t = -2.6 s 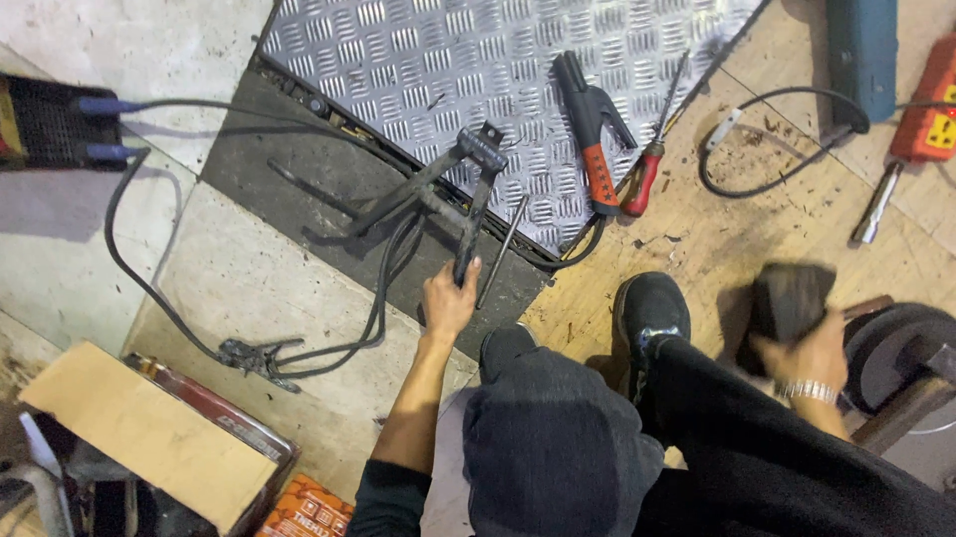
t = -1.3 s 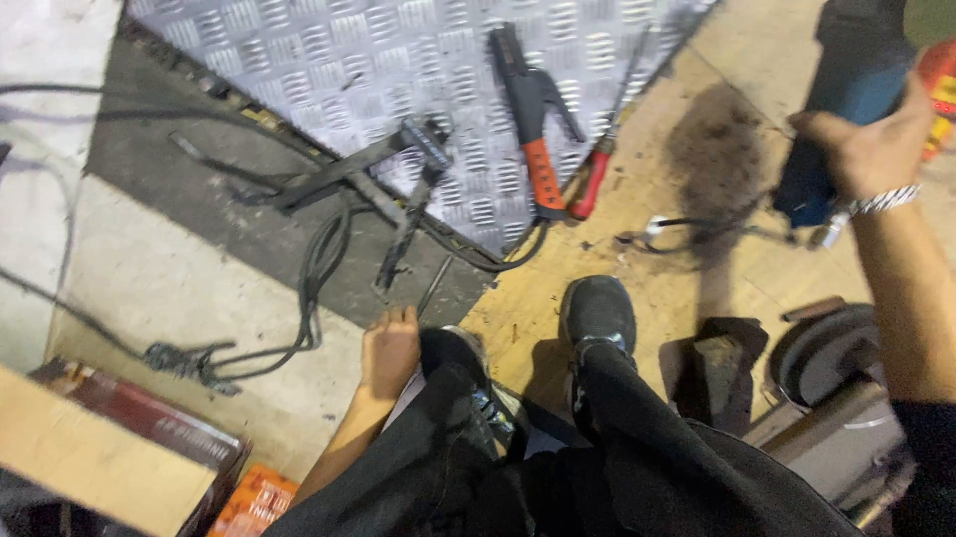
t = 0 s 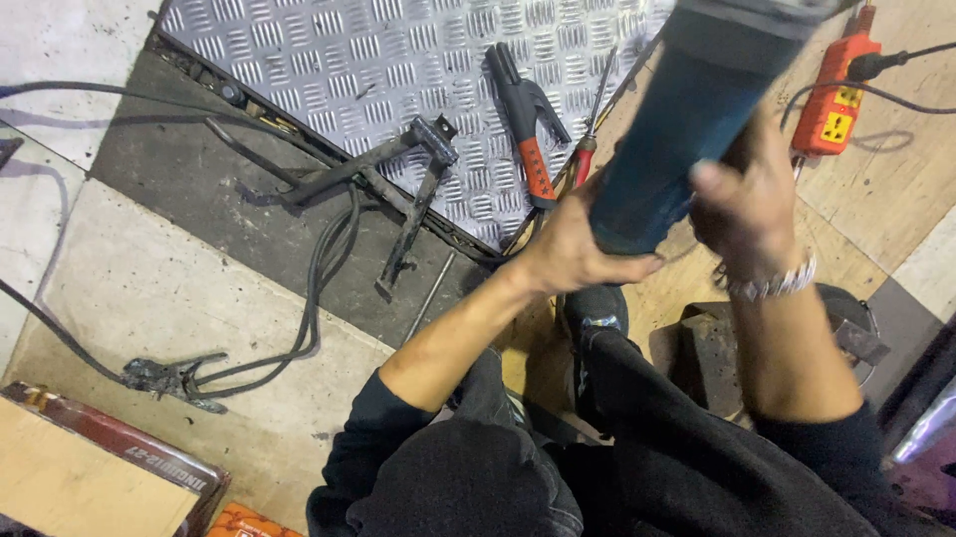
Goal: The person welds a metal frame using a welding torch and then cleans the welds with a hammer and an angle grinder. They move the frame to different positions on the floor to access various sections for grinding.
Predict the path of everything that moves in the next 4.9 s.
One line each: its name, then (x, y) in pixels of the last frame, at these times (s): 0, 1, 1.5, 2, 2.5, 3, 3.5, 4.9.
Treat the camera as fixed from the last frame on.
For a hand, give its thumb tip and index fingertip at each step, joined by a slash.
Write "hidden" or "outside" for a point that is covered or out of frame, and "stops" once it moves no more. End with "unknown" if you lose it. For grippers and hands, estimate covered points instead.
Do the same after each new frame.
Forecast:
blue angle grinder: (695, 112) (698, 96) (756, 148) (773, 109) (771, 90) (567, 198) (510, 205) (493, 207)
black power cord with white switch: hidden (663, 313) (618, 375) (518, 357) (511, 382) (462, 271) stops
left hand: (657, 267)/(649, 193) (684, 304)/(682, 299) (637, 352)/(644, 343) (585, 333)/(573, 301) (589, 342)/(586, 280) (409, 267)/(392, 248) (394, 263)/(381, 253) (395, 263)/(383, 256)
right hand: (687, 172)/(690, 94) (673, 44)/(690, 35) (741, 83)/(730, 80) (760, 31)/(739, 53) (736, 53)/(733, 83) (553, 234)/(563, 173) (520, 251)/(529, 193) (507, 253)/(516, 195)

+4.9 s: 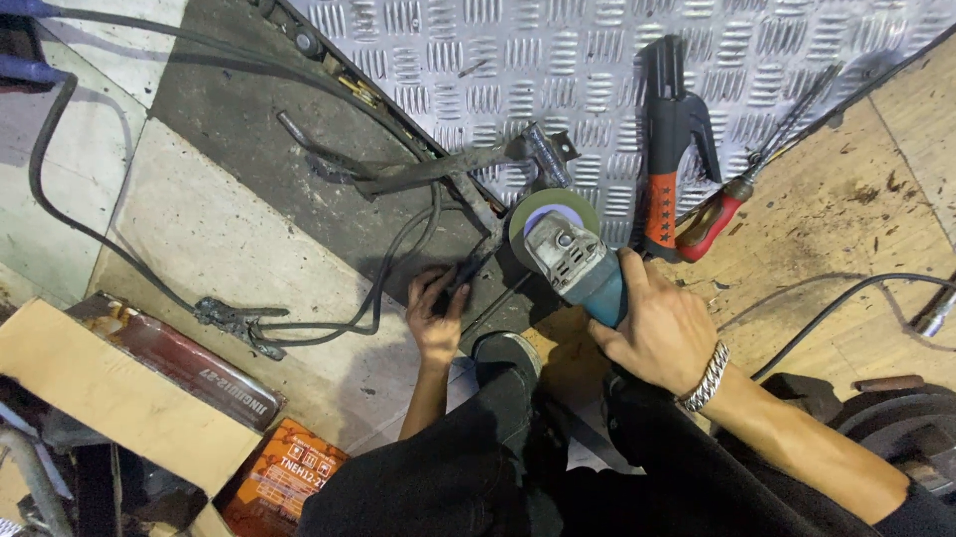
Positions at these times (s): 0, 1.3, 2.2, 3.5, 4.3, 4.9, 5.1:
dark metal stand frame: (471, 194) (456, 199) (455, 211) (511, 231) (493, 234) stops
blue angle grinder: (595, 280) (552, 234) (657, 290) (658, 276) (572, 223) (556, 229) (551, 228)
left hand: (465, 283)/(454, 274) (467, 289)/(455, 280) (439, 298)/(418, 265) (474, 321)/(473, 312) (490, 304)/(476, 295) stops
right hand: (596, 331)/(623, 257) (544, 286)/(581, 227) (675, 346)/(691, 271) (653, 334)/(696, 270) (583, 273)/(600, 199) (563, 280)/(583, 216) (559, 282)/(579, 219)

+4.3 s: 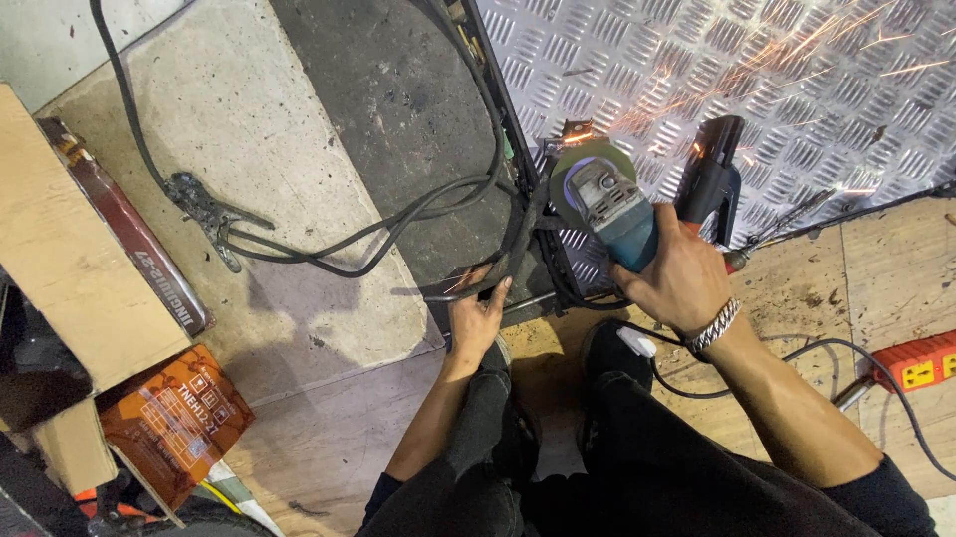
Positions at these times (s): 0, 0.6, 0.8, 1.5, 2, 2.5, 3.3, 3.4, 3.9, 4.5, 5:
dark metal stand frame: (535, 218) (534, 221) (531, 220) (529, 222) (530, 218) (533, 220) (548, 220) (550, 221) (533, 226) (550, 223) (556, 222)
blue angle grinder: (623, 227) (611, 225) (609, 222) (594, 222) (612, 238) (604, 224) (646, 222) (645, 226) (612, 231) (647, 235) (658, 232)
right hand: (617, 272)/(653, 216) (602, 270)/(637, 224) (599, 270)/(633, 224) (583, 271)/(620, 224) (601, 282)/(639, 235) (594, 268)/(632, 226) (629, 266)/(673, 216) (628, 269)/(671, 218) (603, 277)/(639, 230) (621, 272)/(665, 232) (626, 261)/(672, 224)

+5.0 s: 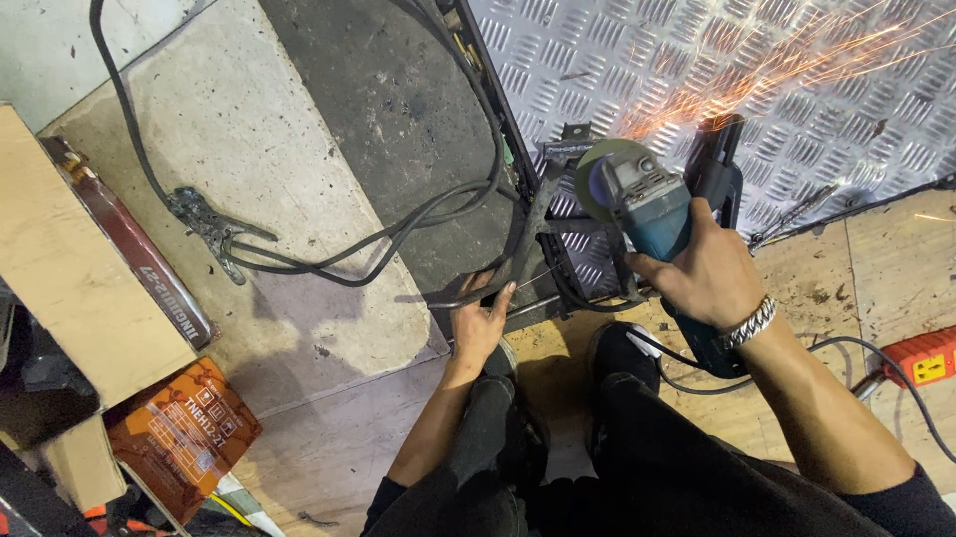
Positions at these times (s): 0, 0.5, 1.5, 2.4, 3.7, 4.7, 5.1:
blue angle grinder: (659, 231) (637, 222) (641, 211) (609, 209) (639, 215) (611, 215) (623, 217)
right hand: (628, 262)/(673, 223) (612, 258)/(657, 216) (599, 245)/(662, 208) (555, 238)/(619, 207) (601, 246)/(669, 204) (594, 259)/(642, 212) (605, 265)/(652, 211)

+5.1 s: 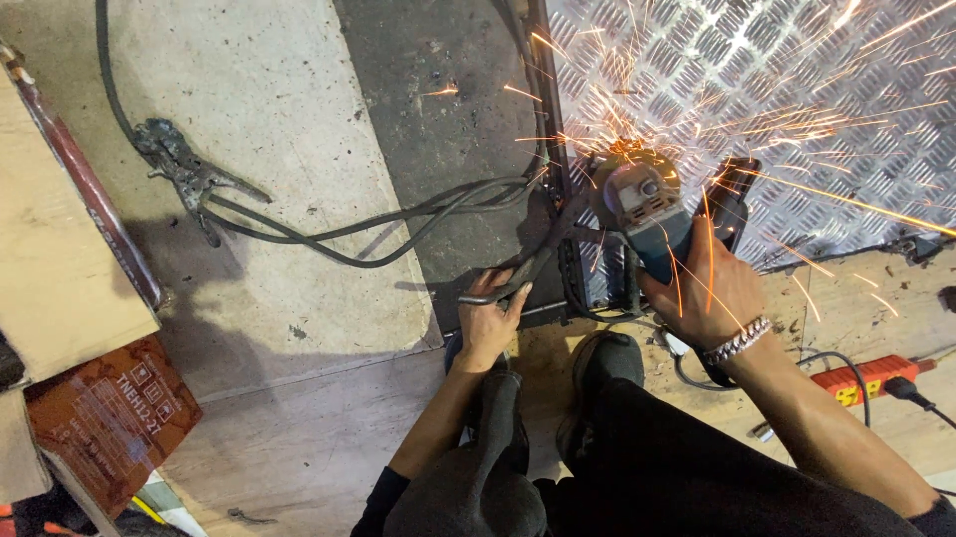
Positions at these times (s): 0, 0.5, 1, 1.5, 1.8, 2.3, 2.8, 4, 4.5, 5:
dark metal stand frame: (580, 233) (559, 234) (574, 232) (580, 233) (585, 232) (579, 232) (589, 237) (628, 257) (676, 290) (661, 290)
blue angle grinder: (662, 239) (630, 246) (643, 242) (684, 247) (673, 237) (661, 231) (726, 286) (786, 375) (784, 379) (778, 377)
left hand: (529, 285)/(515, 271) (530, 283)/(515, 269) (532, 283)/(515, 271) (528, 285)/(515, 273) (529, 287)/(510, 278) (527, 284)/(515, 272) (538, 323)/(515, 310) (610, 339)/(555, 271) (623, 352)/(606, 343) (616, 357)/(599, 337)
right hand: (638, 282)/(688, 237) (621, 293)/(664, 244) (624, 281)/(672, 241) (646, 274)/(701, 245) (635, 259)/(693, 234) (620, 248)/(679, 219) (688, 295)/(739, 277) (759, 390)/(778, 348) stops

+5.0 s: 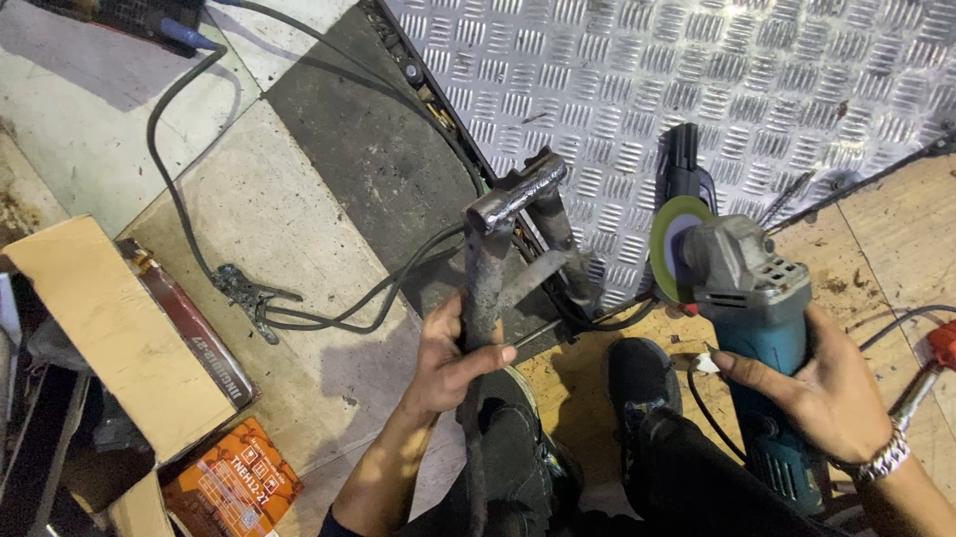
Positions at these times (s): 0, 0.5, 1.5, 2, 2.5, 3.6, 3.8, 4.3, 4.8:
dark metal stand frame: (515, 276) (533, 264) (541, 289) (525, 239) stops
blue angle grinder: (756, 336) (795, 334) (677, 296) (708, 301) (733, 305) (825, 295) (904, 334) outside outside
black power cord with white switch: (707, 362) (707, 362) (707, 362) (707, 362) (707, 362) (707, 362) (707, 362) (766, 382) (721, 357)
left hand: (514, 349)/(495, 334) (523, 327)/(503, 324) (533, 344)/(513, 331) (513, 276)/(513, 266) (481, 254)/(473, 234) (510, 246)/(473, 268) (680, 375)/(715, 339) (772, 376)/(756, 369) (748, 358)/(718, 342)
right hand: (723, 359)/(755, 308) (753, 357)/(786, 315) (655, 343)/(717, 278) (669, 321)/(701, 273) (697, 316)/(721, 274) (801, 303)/(820, 276) (892, 323)/(874, 309) outside outside

